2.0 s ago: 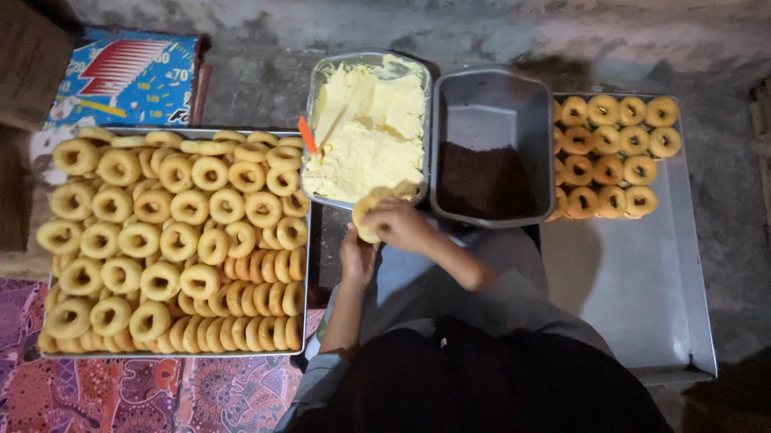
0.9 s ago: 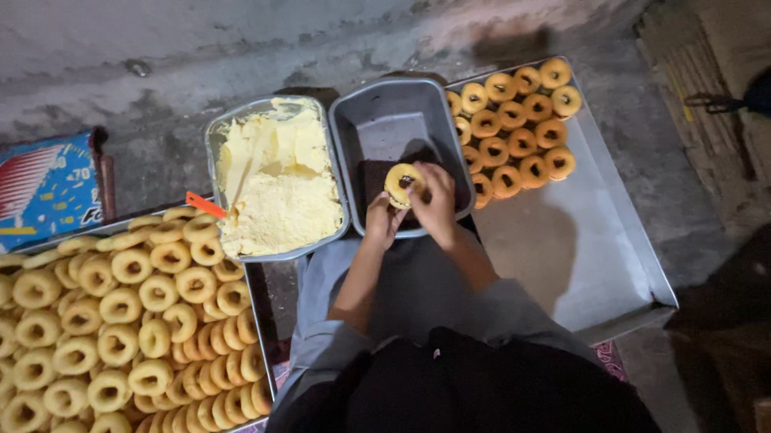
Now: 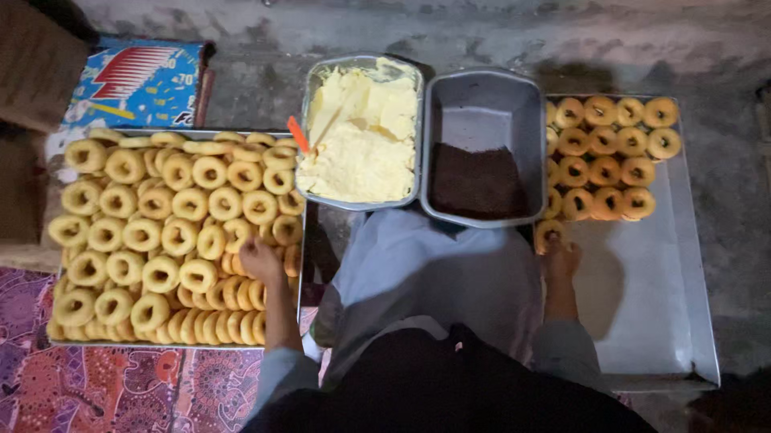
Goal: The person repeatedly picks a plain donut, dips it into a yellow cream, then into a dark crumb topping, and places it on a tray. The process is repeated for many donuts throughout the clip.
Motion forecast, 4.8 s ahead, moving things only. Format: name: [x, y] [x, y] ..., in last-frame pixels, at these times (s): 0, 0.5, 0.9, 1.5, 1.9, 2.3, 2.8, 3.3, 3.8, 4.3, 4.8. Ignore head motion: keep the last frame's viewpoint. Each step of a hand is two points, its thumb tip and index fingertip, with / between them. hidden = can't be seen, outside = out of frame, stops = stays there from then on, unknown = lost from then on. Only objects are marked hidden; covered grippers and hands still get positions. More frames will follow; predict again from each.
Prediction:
ring donut: [212, 242] [212, 242] [224, 221] [339, 224] [335, 202] [350, 191] [353, 193] [402, 193] [505, 189] [498, 171] [601, 203]
ring donut: [239, 235] [250, 196] [242, 214] [340, 228] [337, 222] [342, 217] [350, 216] [388, 217] [468, 175] [477, 184] [581, 214]
left hand: [255, 232]/[248, 234] [249, 200]/[232, 205] [236, 217]/[215, 220] [324, 219]/[326, 219] [313, 218]/[333, 208] [321, 220]/[337, 206] [335, 220]/[347, 206] [372, 218]/[386, 207] [467, 186]/[461, 179] [460, 180]/[474, 175] [494, 197]/[490, 185]
right hand: [555, 231]/[572, 237] [559, 232]/[580, 231] [479, 212]/[491, 200] [352, 229]/[351, 215] [343, 216]/[340, 200] [356, 206]/[350, 191] [362, 211]/[358, 195] [400, 211]/[400, 196] [509, 193]/[509, 187] [497, 191]/[503, 174] [597, 220]/[586, 213]

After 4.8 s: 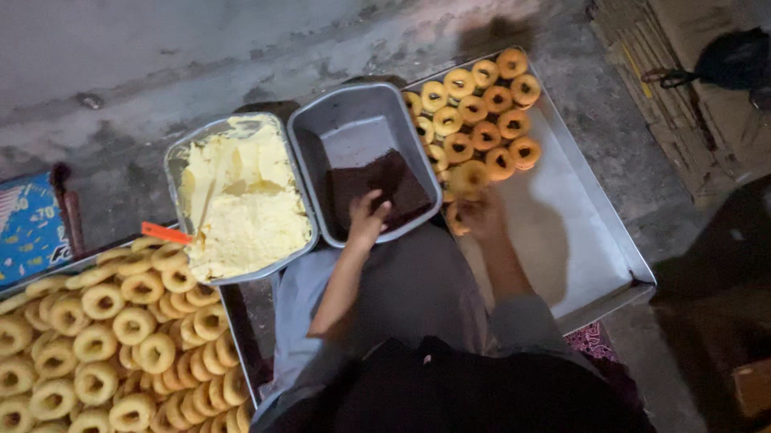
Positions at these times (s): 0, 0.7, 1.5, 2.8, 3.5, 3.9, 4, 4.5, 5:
ring donut: [469, 179] [548, 122] [530, 121] stops
ring donut: [467, 189] [546, 134] hidden hidden hidden hidden hidden hidden hidden
ring donut: [131, 414] [131, 414] [131, 414] [254, 295] [263, 231] [255, 239] [262, 233] [253, 246] [315, 234]
ring donut: [155, 352] [155, 352] [155, 352] [274, 300] [258, 297] [262, 289] [262, 285] [263, 283] [315, 256]
left hand: [386, 204]/[380, 194] [228, 369]/[212, 369] outside [261, 301]/[239, 292] [230, 299]/[253, 283] [232, 299]/[252, 277] [233, 299]/[252, 276] [240, 293]/[253, 274] [296, 259]/[308, 245]
right hand: [483, 188]/[472, 186] [553, 122]/[560, 116] [545, 222]/[551, 222] [354, 263]/[351, 244] [270, 251]/[260, 246] [265, 262]/[254, 259] [266, 255]/[256, 250] [260, 264]/[251, 258] [333, 238]/[325, 227]

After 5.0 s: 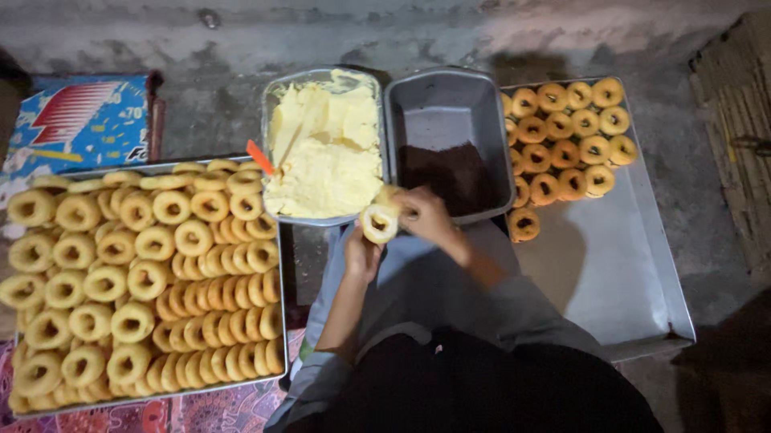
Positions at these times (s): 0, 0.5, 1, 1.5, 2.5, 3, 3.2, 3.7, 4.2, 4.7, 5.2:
ring donut: [392, 200] [471, 186] [460, 176] [631, 205] [627, 177] stops
ring donut: [378, 223] [432, 185] [453, 188] [628, 214] hidden hidden hidden hidden hidden hidden hidden
ring donut: [131, 322] [131, 322] [131, 322] [131, 322] [131, 322] [131, 322] [143, 305] [355, 231] [343, 182] [345, 184] [344, 190]
ring donut: [128, 364] [128, 364] [128, 364] [128, 364] [128, 364] [114, 336] [127, 313] [316, 257] [314, 236] [318, 235] [325, 236]
left hand: [361, 220]/[373, 211] [434, 185]/[431, 179] [440, 182]/[450, 177] [422, 188]/[416, 175] [152, 335]/[147, 352] [108, 328]/[104, 346] [138, 302]/[112, 331] [317, 255]/[310, 234] [293, 235]/[308, 227] [293, 236]/[316, 223] [300, 236]/[320, 223]
right hand: [405, 209]/[401, 197] [486, 184]/[486, 172] [477, 181]/[486, 166] [638, 201]/[658, 211] [596, 202]/[622, 201] [568, 213]/[581, 204] [536, 204]/[549, 199] [351, 229]/[351, 215] [347, 204]/[337, 193] [346, 202]/[335, 196] [344, 207]/[332, 201]

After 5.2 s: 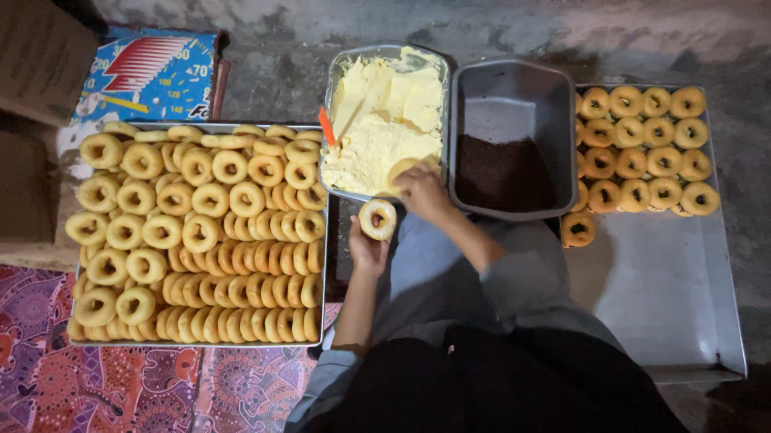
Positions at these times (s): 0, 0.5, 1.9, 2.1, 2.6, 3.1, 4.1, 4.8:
ring donut: [407, 176] [449, 191] [637, 224] [617, 237] [610, 229] stops
ring donut: [377, 219] [437, 210] [635, 233] [616, 246] hidden hidden hidden hidden
ring donut: hidden hidden hidden hidden [301, 325] [393, 271] [381, 191] [374, 205]
ring donut: hidden hidden hidden hidden [313, 323] [382, 268] [367, 222] [368, 219]
left hand: [351, 216]/[372, 205] [422, 201]/[438, 196] [432, 219]/[434, 208] [339, 276]/[320, 276] [316, 313]/[295, 313] [378, 269]/[369, 264] [340, 218]/[365, 210] [347, 217]/[366, 203]
right hand: [402, 193]/[392, 185] [463, 206]/[461, 194] [635, 225]/[642, 223] [624, 229]/[627, 230] [576, 224]/[596, 224] [397, 285]/[396, 264] [381, 204]/[376, 194] [373, 216]/[370, 203]

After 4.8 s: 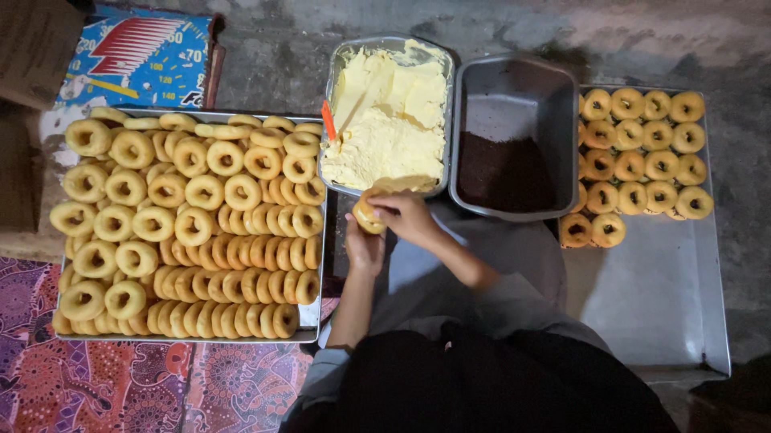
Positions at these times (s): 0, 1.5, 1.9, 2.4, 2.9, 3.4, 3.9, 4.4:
ring donut: [376, 204] [509, 188] [527, 179] [515, 171] [554, 175] [524, 161] [673, 252] [643, 239]
ring donut: [367, 218] [473, 188] [482, 171] [512, 181] [556, 184] [541, 162] [669, 260] [639, 247]
left hand: [346, 215]/[366, 201] [468, 185]/[469, 191] [478, 178]/[478, 179] [496, 178]/[509, 171] [449, 191]/[452, 183] [300, 296]/[298, 299] [326, 282]/[318, 291] [319, 282]/[302, 296]
right hand: [374, 216]/[371, 203] [519, 184]/[513, 181] [548, 181]/[549, 173] [544, 175]/[555, 160] [566, 177]/[577, 173] [531, 161]/[548, 150] [685, 247]/[683, 237] [652, 233]/[654, 236]

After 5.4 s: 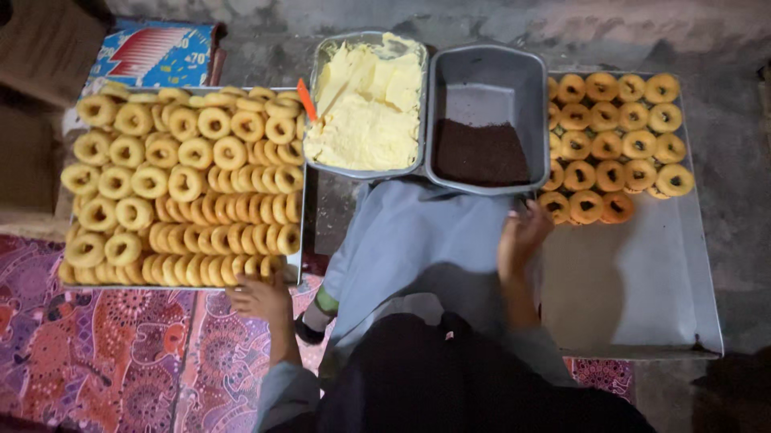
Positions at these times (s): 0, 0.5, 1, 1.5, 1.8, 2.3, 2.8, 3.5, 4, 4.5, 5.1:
orange-handled spatula: [307, 101] [307, 101] [307, 101] [307, 101] [307, 101] [307, 101] [340, 112] [389, 66] [392, 111] [416, 150] [412, 161]
ring donut: [270, 269] [348, 252] [460, 238] [409, 214] [353, 205] [321, 192] [417, 229] [411, 228] [410, 225] [407, 223] [384, 257]
ring donut: [258, 269] [338, 250] [380, 251] [360, 241] [343, 224] [325, 208] [414, 237] hidden hidden [404, 230] [381, 264]
left hand: [280, 269]/[238, 272] [329, 244]/[319, 245] [359, 241]/[378, 228] [334, 228]/[360, 216] [330, 218]/[333, 213] [319, 199]/[329, 194] [423, 230]/[418, 217] [416, 229]/[409, 220] [412, 227]/[404, 215] [407, 223]/[404, 216] [383, 258]/[377, 247]
right hand: [514, 214]/[529, 204] [363, 280]/[354, 252] [468, 245]/[456, 233] [404, 228]/[409, 209] [354, 210]/[359, 198] [316, 190]/[310, 179] [347, 125]/[349, 122] [397, 67]/[399, 68] [394, 114]/[392, 109] [434, 167]/[420, 157] [419, 179]/[410, 155]

